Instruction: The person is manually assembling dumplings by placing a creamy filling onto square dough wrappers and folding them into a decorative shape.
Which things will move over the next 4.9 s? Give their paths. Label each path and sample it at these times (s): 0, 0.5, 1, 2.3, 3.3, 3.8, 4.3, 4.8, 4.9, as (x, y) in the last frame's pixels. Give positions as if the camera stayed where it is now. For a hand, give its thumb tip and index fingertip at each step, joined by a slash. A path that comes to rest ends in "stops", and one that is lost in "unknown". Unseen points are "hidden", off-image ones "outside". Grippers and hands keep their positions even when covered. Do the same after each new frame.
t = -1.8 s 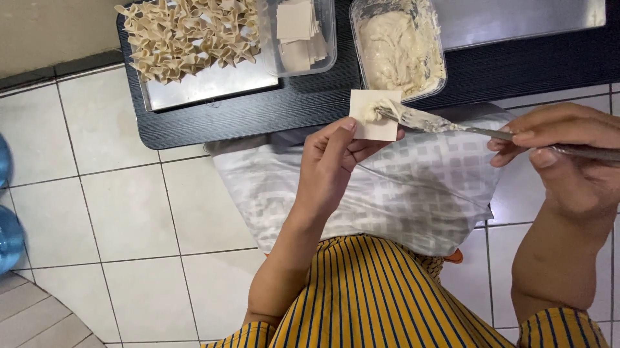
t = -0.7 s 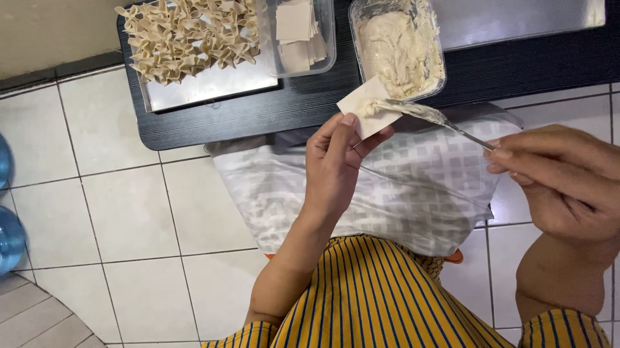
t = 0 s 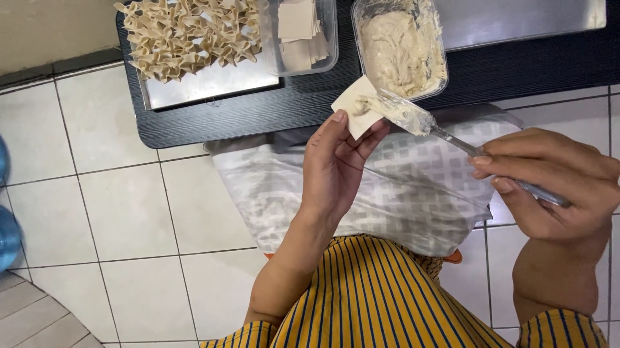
metal fork: (467, 148) (479, 137) (471, 136) (442, 96) (446, 91) stops
square dough wrapper with filling: (359, 107) (349, 103) (356, 100) (347, 109) (379, 135) (378, 130) (378, 129) (375, 124) (375, 124)
left hand: (343, 116)/(363, 105) (333, 113)/(351, 101) (341, 110)/(363, 108) (329, 116)/(351, 110) (359, 126)/(370, 148) (343, 135)/(359, 102) (349, 152)/(347, 116) (353, 150)/(348, 111) (353, 149)/(348, 112)
right hand: (494, 171)/(480, 161) (518, 171)/(502, 145) (509, 169)/(488, 146) (455, 110)/(451, 103) (402, 141)/(399, 110) (403, 140)/(406, 118) (403, 139)/(408, 119) (396, 133)/(404, 115) (396, 133)/(405, 115)

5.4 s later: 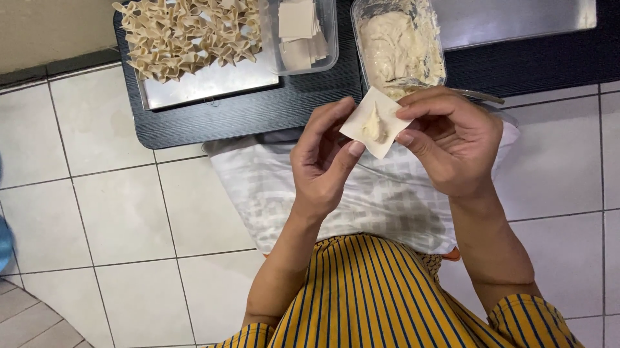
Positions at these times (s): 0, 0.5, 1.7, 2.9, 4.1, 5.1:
square dough wrapper with filling: (375, 124) (374, 123) (369, 126) (371, 136) (371, 149) (370, 152)
left hand: (358, 142)/(346, 103) (357, 141)/(346, 114) (357, 138)/(346, 118) (364, 145)/(355, 126) (364, 156)/(351, 135) (359, 157)/(355, 145)
right hand: (399, 130)/(404, 114) (398, 129)/(404, 113) (381, 140)/(393, 117) (380, 142)/(394, 123) (376, 150)/(392, 140) (376, 156)/(392, 140)

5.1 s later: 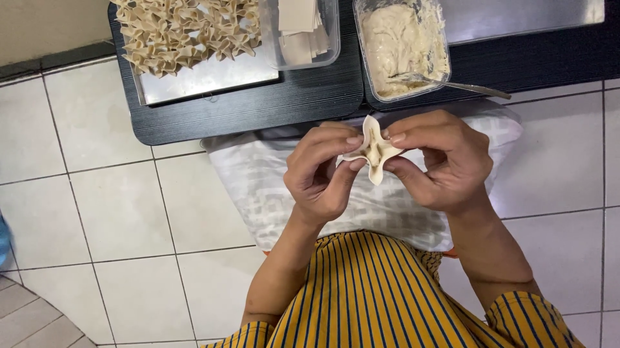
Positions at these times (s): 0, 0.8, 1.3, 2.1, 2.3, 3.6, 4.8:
square dough wrapper with filling: (373, 152) (374, 155) (374, 157) (373, 163) (371, 162) (357, 162) (233, 155)
left hand: (361, 157)/(358, 144) (369, 159)/(359, 144) (365, 159)/(351, 139) (364, 164)/(354, 144) (361, 161)/(353, 142) (350, 160)/(339, 140) (238, 143)/(231, 116)
right hand: (379, 155)/(395, 139) (379, 154)/(392, 147) (382, 157)/(398, 136) (382, 160)/(400, 138) (381, 158)/(397, 137) (367, 157)/(384, 137) (270, 139)/(265, 134)

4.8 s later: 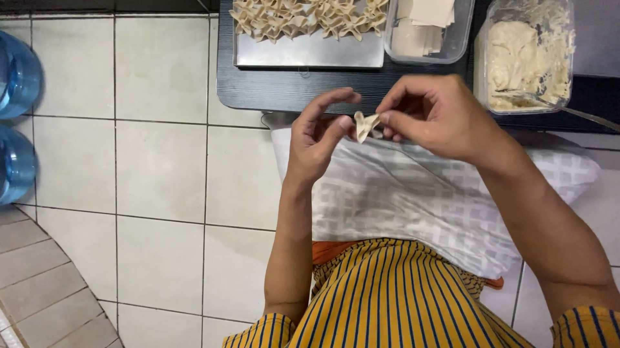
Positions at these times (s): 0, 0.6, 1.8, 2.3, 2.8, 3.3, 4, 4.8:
square dough wrapper with filling: (365, 126) (361, 40) (374, 35) (374, 35) (374, 35) (374, 35) (374, 35) hidden
plain square dough wrapper: (432, 11) (432, 11) (432, 11) (432, 11) (438, 3) (438, 4) outside (494, 126)
left hand: (348, 118)/(349, 89) (318, 124)/(328, 112) (333, 123)/(344, 113) (363, 123)/(373, 113) (376, 124)/(385, 114) (380, 126)/(390, 115) (395, 124)/(405, 114) (463, 118)/(471, 119)
right hand: (385, 121)/(380, 114) (379, 30)/(376, 30) outside (446, 28)/outside (444, 24)/outside (447, 24)/outside outside (559, 131)/(585, 100)

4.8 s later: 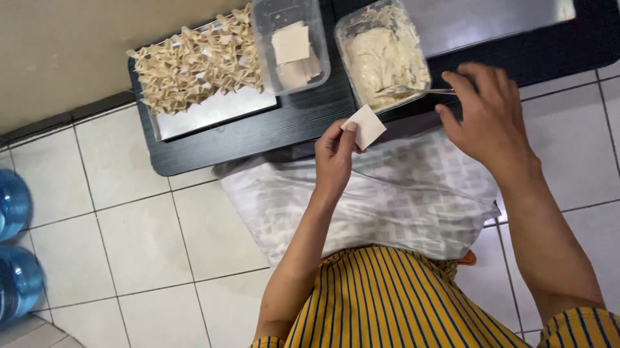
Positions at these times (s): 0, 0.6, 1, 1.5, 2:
metal fork: (428, 91) (434, 79) (435, 75) (421, 83) (429, 66)
right hand: (443, 108)/(447, 77) (445, 70)/(431, 75) (458, 57)/(441, 63) (423, 79)/(419, 84) (448, 48)/(437, 57)

